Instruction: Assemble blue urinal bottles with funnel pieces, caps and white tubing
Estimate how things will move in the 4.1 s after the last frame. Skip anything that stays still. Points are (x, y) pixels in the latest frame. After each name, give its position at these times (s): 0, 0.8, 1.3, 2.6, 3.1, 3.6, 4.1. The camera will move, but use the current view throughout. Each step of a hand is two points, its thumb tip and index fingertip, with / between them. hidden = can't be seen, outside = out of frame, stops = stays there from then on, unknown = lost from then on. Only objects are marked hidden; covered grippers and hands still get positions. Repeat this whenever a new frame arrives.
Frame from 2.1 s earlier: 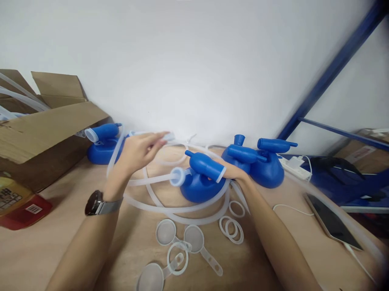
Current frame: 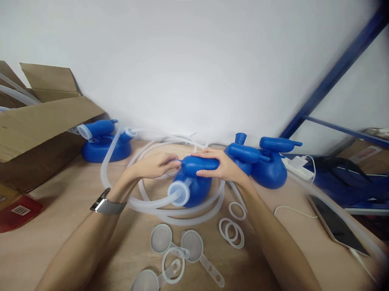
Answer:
white corrugated tube with cap: (137, 205) (133, 227) (139, 231) (144, 236) (141, 235) (142, 235) (129, 247)
left hand: (183, 163)/(173, 171) (182, 160)/(171, 173) (186, 166)/(179, 170) (178, 183)/(173, 181) (174, 177)/(177, 168) (174, 173)/(172, 172) (158, 183)/(160, 179)
right hand: (195, 174)/(188, 155) (199, 173)/(193, 155) (203, 173)/(196, 156) (205, 169)/(199, 156) stops

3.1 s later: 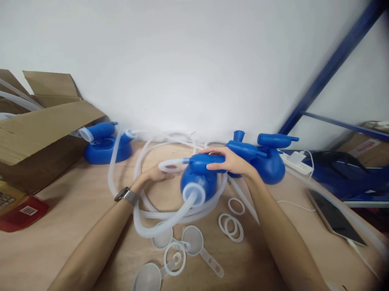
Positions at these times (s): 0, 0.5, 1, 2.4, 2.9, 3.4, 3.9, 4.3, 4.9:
white corrugated tube with cap: (143, 232) (145, 232) (133, 243) (132, 243) (128, 246) (121, 250) (120, 250) (120, 249) (125, 256)
left hand: (174, 175)/(177, 167) (174, 172)/(172, 171) (159, 182)/(160, 178) (158, 179)/(159, 173) (153, 180)/(156, 173) (154, 167)/(155, 166) (149, 174)/(153, 169) (148, 172)/(151, 168) (169, 158)/(169, 160)

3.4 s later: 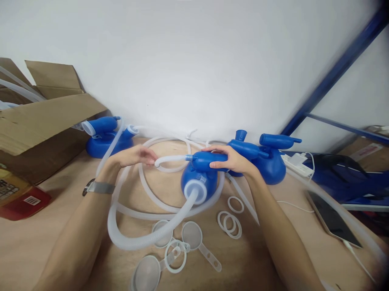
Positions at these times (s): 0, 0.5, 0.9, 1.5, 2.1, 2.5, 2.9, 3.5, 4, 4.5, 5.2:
white corrugated tube with cap: (122, 242) (121, 242) (121, 242) (126, 248) (127, 246) (129, 248) (131, 247) (130, 248) (133, 252) (132, 249) (136, 252)
left hand: (155, 163)/(157, 162) (151, 170)/(155, 165) (150, 167)/(153, 164) (172, 155)/(171, 157) (170, 155)/(169, 152) (178, 155)/(178, 151) (179, 155)/(176, 155) (178, 159)/(179, 155) (186, 156)/(183, 156) (185, 160)/(186, 154) (188, 155)/(186, 157)

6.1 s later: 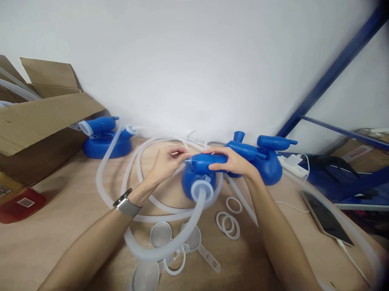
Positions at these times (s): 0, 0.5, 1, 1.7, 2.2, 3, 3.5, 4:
blue urinal bottle with funnel: (200, 175) (200, 176) (200, 175) (200, 175) (200, 173) (165, 152) (164, 153) (168, 152)
white corrugated tube with cap: (140, 253) (137, 253) (138, 256) (137, 256) (134, 252) (122, 218) (124, 215) (126, 213)
left hand: (192, 154)/(190, 156) (190, 155)/(188, 156) (191, 152)/(188, 157) (193, 152)/(189, 156) (190, 159)/(186, 156) (151, 138)/(148, 133) (151, 138)/(150, 133) (184, 169)/(183, 154)
right hand: (206, 168)/(200, 154) (205, 167)/(199, 152) (205, 167)/(199, 153) (205, 166)/(199, 153) (223, 158)/(204, 144) (196, 182)/(192, 171) (190, 219)/(178, 192) unknown

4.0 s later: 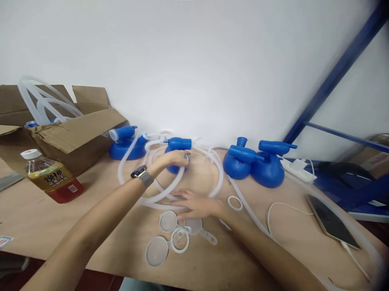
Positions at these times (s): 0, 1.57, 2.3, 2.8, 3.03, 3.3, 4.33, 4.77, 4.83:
blue urinal bottle with funnel: (177, 154) (100, 148) (118, 157) (116, 158) (121, 156) stops
white corrugated tube with cap: (143, 201) (7, 269) (61, 243) (58, 236) (89, 208) (94, 200) (114, 173) stops
blue urinal bottle with funnel: (238, 161) (238, 161) (238, 161) (238, 161) (238, 161) (238, 161) (238, 163) (234, 166) (234, 168)
long white corrugated tube: hidden (178, 183) (181, 185) (181, 186) (185, 186) (179, 207) stops
left hand: (190, 168)/(190, 156) (86, 160)/(79, 153) (112, 158)/(108, 156) (115, 159)/(110, 155) (131, 161)/(126, 157) unknown

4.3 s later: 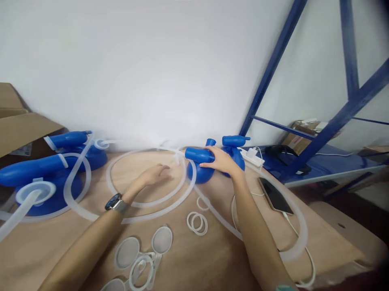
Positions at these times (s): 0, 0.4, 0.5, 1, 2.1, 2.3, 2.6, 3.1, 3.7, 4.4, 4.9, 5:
blue urinal bottle with funnel: (201, 163) (196, 168) (195, 170) (196, 173) (187, 177) (189, 177) (190, 178) (190, 181) (202, 177) (200, 177) (204, 180) (203, 179)
white plastic ring: (194, 221) (194, 221) (196, 223) (194, 207) (175, 171) (176, 173) (177, 171) (180, 174) (202, 177) (209, 184) (217, 183) (216, 183)
white plastic ring: (141, 273) (141, 273) (141, 273) (141, 273) (141, 273) (141, 273) (141, 273) (141, 273) (141, 273) (147, 266) (152, 220) (159, 183)
right hand: (200, 164)/(203, 150) (200, 168)/(199, 154) (200, 171)/(196, 155) (194, 177)/(194, 163) (182, 183)/(178, 167) (182, 185)/(178, 168) (183, 185)/(179, 167) (187, 184)/(183, 167) (207, 187)/(200, 164) (203, 169)/(197, 164) (204, 167)/(199, 159) (202, 167)/(200, 158)

